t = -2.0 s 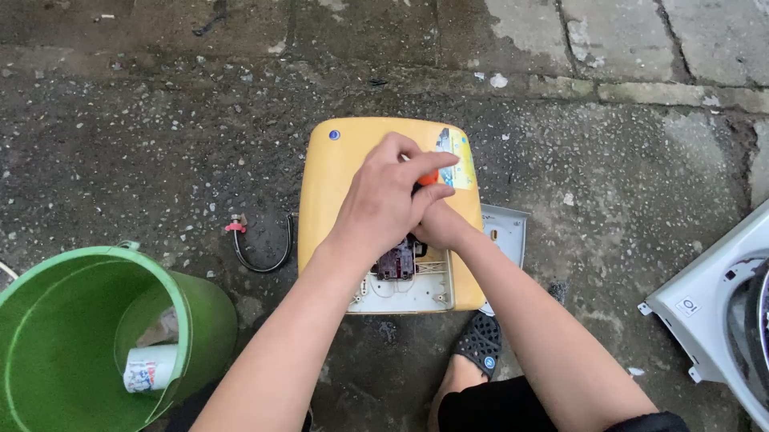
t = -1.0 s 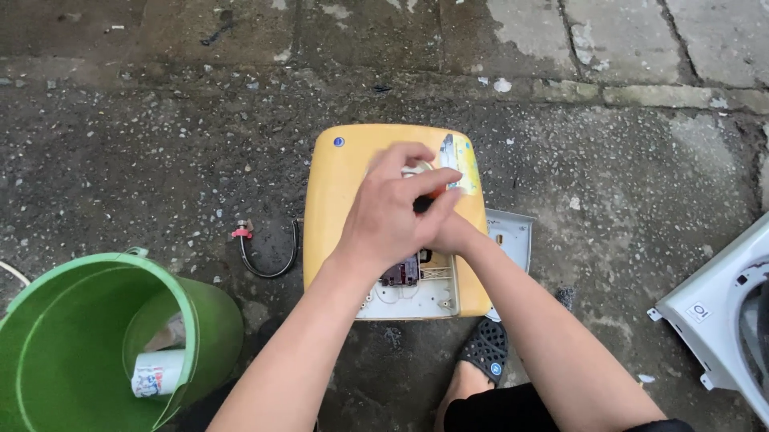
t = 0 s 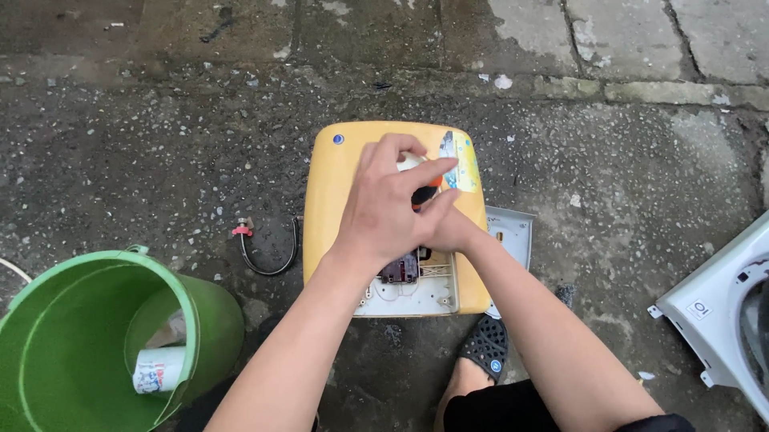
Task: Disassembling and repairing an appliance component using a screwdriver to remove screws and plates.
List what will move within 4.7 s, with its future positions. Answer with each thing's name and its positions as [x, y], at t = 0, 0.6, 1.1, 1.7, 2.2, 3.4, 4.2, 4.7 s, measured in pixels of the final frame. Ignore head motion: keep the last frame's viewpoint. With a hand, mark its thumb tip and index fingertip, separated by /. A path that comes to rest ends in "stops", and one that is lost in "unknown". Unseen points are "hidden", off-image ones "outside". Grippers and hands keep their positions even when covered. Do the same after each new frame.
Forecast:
orange and blue screwdriver: [425, 191] [424, 187] [420, 191] [418, 177] [421, 188] [413, 192] [420, 188] [422, 193]
left hand: [445, 194]/[449, 163] [432, 184]/[449, 157] [434, 176]/[441, 166] [435, 171]/[442, 147] [447, 180]/[446, 159] [434, 180]/[446, 162] [441, 185]/[441, 164] [444, 199]/[449, 166]

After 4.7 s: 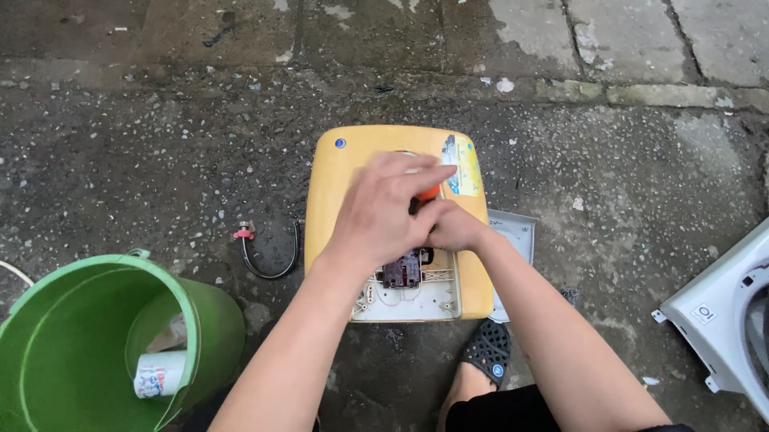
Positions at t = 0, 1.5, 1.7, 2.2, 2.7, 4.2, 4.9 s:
orange and blue screwdriver: [424, 197] [418, 193] [419, 193] [424, 195] [426, 194] [369, 194] [408, 208]
left hand: [447, 203]/[452, 170] [437, 205]/[443, 168] [430, 206]/[446, 164] [433, 213]/[458, 168] [423, 204]/[452, 174] [389, 194]/[373, 145] [438, 183]/[408, 134]
right hand: [414, 243]/[411, 225] [422, 220]/[423, 201] [420, 216]/[421, 199] [420, 217]/[426, 197] [420, 224]/[415, 215] [439, 215]/[429, 192] [514, 221]/[519, 212]

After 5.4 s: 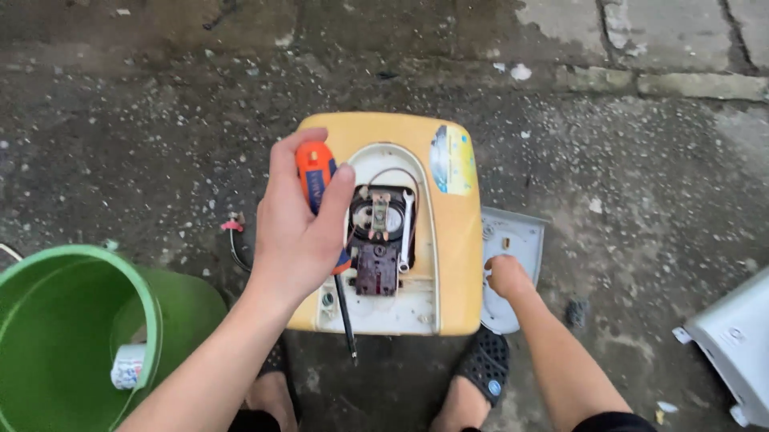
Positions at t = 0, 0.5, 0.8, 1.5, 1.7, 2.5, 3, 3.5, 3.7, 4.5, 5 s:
orange and blue screwdriver: [328, 228] [316, 227] [326, 227] [330, 224] [327, 229] [269, 182] [290, 168] [322, 146] [332, 148] [387, 154] [387, 148]
left hand: [343, 172]/[325, 138] [331, 174]/[317, 147] [337, 175]/[325, 149] [344, 172]/[331, 148] [343, 173]/[331, 149] [285, 170]/[234, 126] [321, 169]/[264, 122] [357, 145]/[309, 98] [364, 151]/[326, 104] [405, 163]/[399, 120] [404, 155]/[398, 112]
right hand: [494, 276]/[488, 268] [484, 286]/[478, 290] [482, 285]/[477, 290] [490, 290]/[482, 285] [486, 297]/[482, 304] [504, 203]/[497, 186] [388, 204]/[383, 166] [394, 189]/[396, 156] [393, 191]/[394, 159] [392, 197]/[399, 191] [400, 202]/[404, 203]

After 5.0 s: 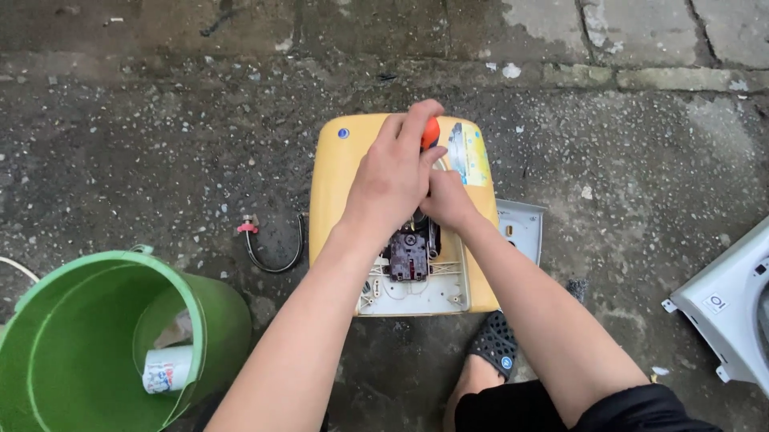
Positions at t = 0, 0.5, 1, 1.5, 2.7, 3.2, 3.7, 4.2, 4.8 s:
left hand: [443, 145]/[438, 107] [443, 147]/[439, 112] [422, 146]/[423, 106] [445, 136]/[444, 102] [433, 122]/[441, 102] [428, 126]/[443, 103] [428, 126]/[450, 103] [441, 134]/[445, 97] [438, 127]/[445, 95]

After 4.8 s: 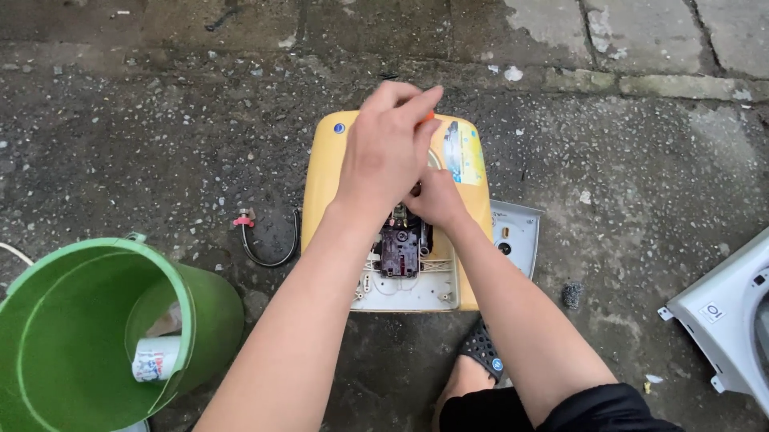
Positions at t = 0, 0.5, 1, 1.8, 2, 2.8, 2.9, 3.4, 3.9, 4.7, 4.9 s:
orange and blue screwdriver: [427, 121] [426, 128] [415, 123] [419, 120] [421, 126] [427, 134] [422, 134] [425, 134] [444, 110] [470, 202] [467, 203]
left hand: [430, 122]/[438, 90] [427, 132]/[438, 93] [429, 127]/[424, 96] [423, 122]/[435, 87] [438, 132]/[434, 82] [427, 138]/[438, 110] [414, 134]/[441, 103] [406, 143]/[441, 88] [449, 133]/[446, 58] [381, 210]/[384, 206] [382, 211]/[384, 207]
right hand: [408, 190]/[417, 193] [410, 188]/[418, 192] [409, 190]/[415, 192] [405, 194]/[408, 182] [406, 189]/[405, 180] [409, 157]/[427, 130] [403, 168]/[413, 131] [416, 163]/[413, 122] [419, 128]/[447, 117] [460, 210]/[479, 194] [459, 209]/[475, 197]

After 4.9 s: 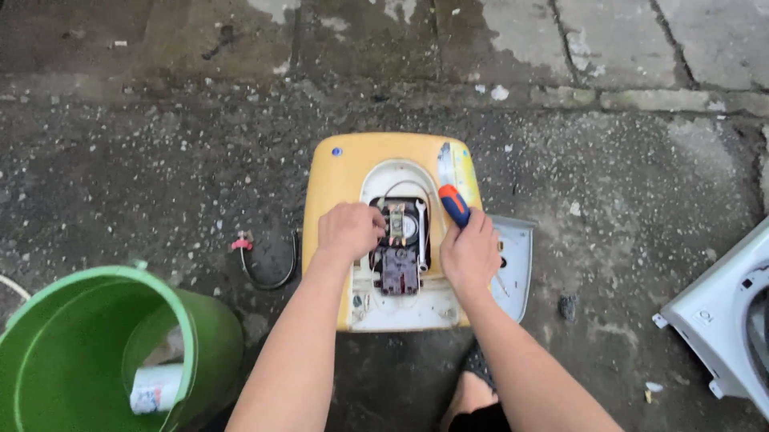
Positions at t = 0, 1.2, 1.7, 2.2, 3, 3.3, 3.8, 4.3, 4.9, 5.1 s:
orange and blue screwdriver: [464, 221] [463, 217] [460, 212] [461, 210] [403, 221] [400, 223] [394, 219] [408, 212] [452, 193] [446, 233]
thin brown wire with connector: [407, 181] [407, 181] [407, 181] [410, 182] [396, 180] stops
left hand: [382, 231]/[384, 227] [388, 231]/[388, 221] [387, 228]/[385, 217] [383, 205]/[382, 201] [368, 202]/[374, 202] [363, 200]/[372, 202] [363, 195]/[369, 196] [369, 199]/[374, 199] stops
right hand: [456, 227]/[471, 215] [457, 227]/[468, 215] [426, 250]/[462, 216] [432, 251]/[464, 216] [399, 230]/[395, 217] [389, 231]/[399, 225] [380, 232]/[395, 224] [380, 231]/[406, 218] [417, 201]/[449, 216] [423, 249]/[446, 250]

